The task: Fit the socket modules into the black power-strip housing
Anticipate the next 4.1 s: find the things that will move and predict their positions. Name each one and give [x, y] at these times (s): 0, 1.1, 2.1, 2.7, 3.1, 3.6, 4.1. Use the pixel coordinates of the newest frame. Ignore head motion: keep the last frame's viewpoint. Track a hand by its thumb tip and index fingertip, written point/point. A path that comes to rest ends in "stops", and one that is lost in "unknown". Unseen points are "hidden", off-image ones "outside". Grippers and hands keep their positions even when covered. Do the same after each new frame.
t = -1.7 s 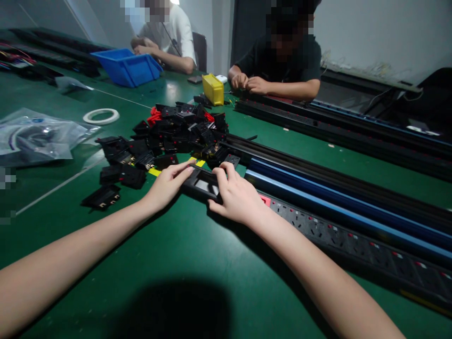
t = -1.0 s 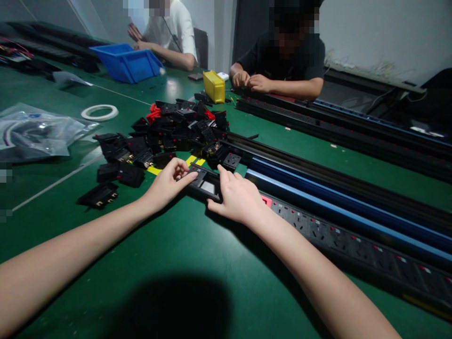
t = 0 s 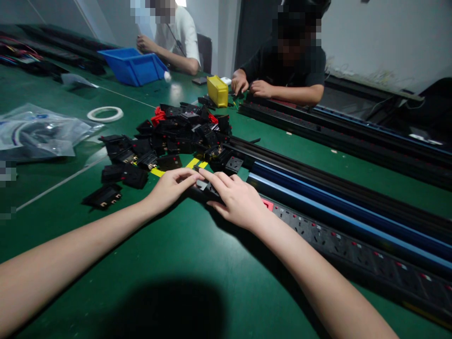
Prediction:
left hand: [201, 176]/[202, 181] [193, 171]/[195, 176] [175, 168]/[175, 153] [175, 171]/[177, 156] [174, 170]/[175, 155] [177, 172]/[179, 161] [181, 172]/[179, 155]
right hand: [210, 202]/[201, 170] [209, 201]/[211, 192] stops

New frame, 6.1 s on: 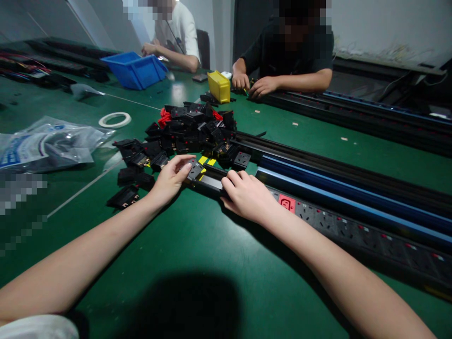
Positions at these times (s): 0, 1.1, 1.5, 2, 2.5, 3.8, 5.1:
black socket module: [196, 171] [195, 169] [196, 169] [200, 172] [206, 175] [218, 183] hidden
left hand: [193, 163]/[195, 158] [191, 162]/[197, 158] [192, 162]/[197, 158] [196, 166]/[200, 158] [202, 170]/[209, 163] [203, 174]/[208, 176] [201, 171]/[205, 178]
right hand: [224, 196]/[226, 188] [224, 195]/[226, 188] [224, 196]/[226, 188] [223, 196]/[222, 175] [223, 197]/[228, 168] [225, 201]/[212, 171] [225, 197]/[219, 185]

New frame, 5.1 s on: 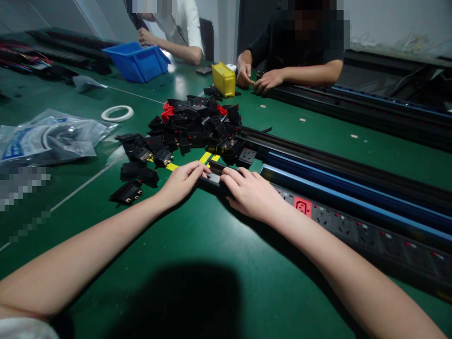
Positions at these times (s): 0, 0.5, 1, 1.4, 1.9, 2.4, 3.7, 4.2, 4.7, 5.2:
black socket module: [163, 156] [163, 156] [163, 156] [163, 156] [163, 156] [163, 156] [172, 158] [177, 157] [179, 153] [186, 159]
left hand: [206, 167]/[210, 174] [201, 171]/[207, 169] [201, 172]/[206, 168] [202, 172]/[206, 168] [202, 172]/[206, 168] [201, 172]/[208, 169] [202, 173]/[204, 170] [203, 173]/[204, 170] [194, 166]/[194, 151] [193, 166]/[197, 158]

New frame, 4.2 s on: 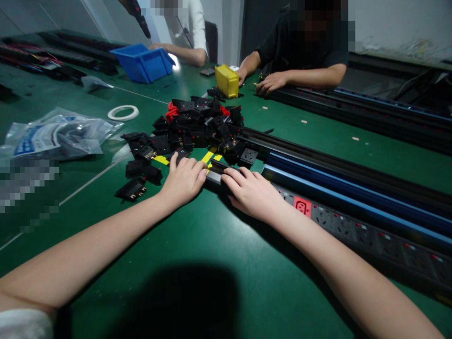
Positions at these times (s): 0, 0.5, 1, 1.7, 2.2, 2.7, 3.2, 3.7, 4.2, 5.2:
black socket module: [182, 155] [183, 152] [189, 157] [194, 160] [195, 161] [195, 162] [200, 165] [202, 166] [201, 165] [213, 171]
left hand: [205, 172]/[206, 169] [197, 165]/[197, 150] [196, 165]/[200, 158] [197, 167]/[198, 154] [202, 165]/[198, 154] [204, 166]/[197, 152] [200, 160]/[197, 153] [203, 157]/[205, 153] [201, 152]/[205, 154] [211, 167]/[214, 157]
right hand: [232, 192]/[223, 179] [232, 193]/[223, 179] [232, 192]/[223, 180] [232, 193]/[223, 180] [232, 192]/[223, 179] [232, 192]/[223, 179] [232, 193]/[223, 179] [232, 192]/[223, 179] [232, 192]/[224, 180] [232, 194]/[235, 168]

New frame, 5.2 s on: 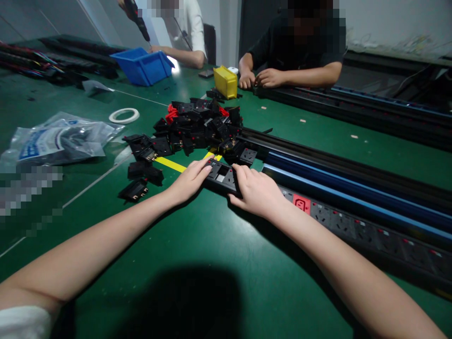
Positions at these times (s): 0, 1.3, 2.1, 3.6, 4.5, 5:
black socket module: [213, 170] [221, 174] [220, 173] hidden hidden hidden
black socket module: [154, 175] [154, 175] [154, 175] [154, 175] [154, 175] [174, 182]
left hand: [211, 167]/[214, 158] [212, 170]/[217, 165] [212, 172]/[205, 163] [212, 170]/[212, 165] [150, 137]/[147, 134] [162, 139]/[151, 134]
right hand: [232, 193]/[234, 168] [232, 193]/[234, 167] [232, 193]/[233, 164] [232, 192]/[215, 173] [231, 194]/[230, 185] [231, 193]/[231, 187]

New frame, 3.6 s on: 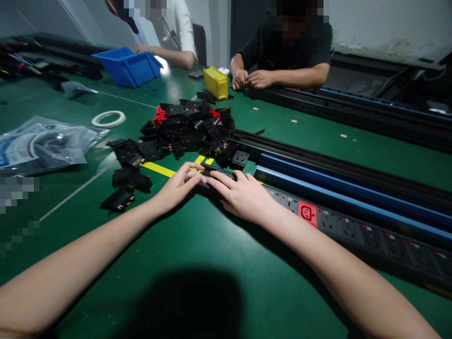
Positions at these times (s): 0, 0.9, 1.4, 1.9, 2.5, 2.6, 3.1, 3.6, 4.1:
black socket module with brass pins: [118, 200] [118, 200] [124, 206] hidden hidden hidden [155, 192] stops
black socket module: [141, 182] [141, 182] [164, 188] [167, 181] [185, 171] [187, 169] hidden hidden hidden
left hand: [203, 175]/[203, 169] [136, 141]/[134, 138] [149, 143]/[138, 138] [174, 182]/[154, 156] [190, 174]/[181, 148] [190, 172]/[183, 150] [200, 165]/[199, 160] [204, 169]/[203, 170] [203, 172]/[202, 173]
right hand: [224, 197]/[206, 178] [223, 198]/[223, 190] stops

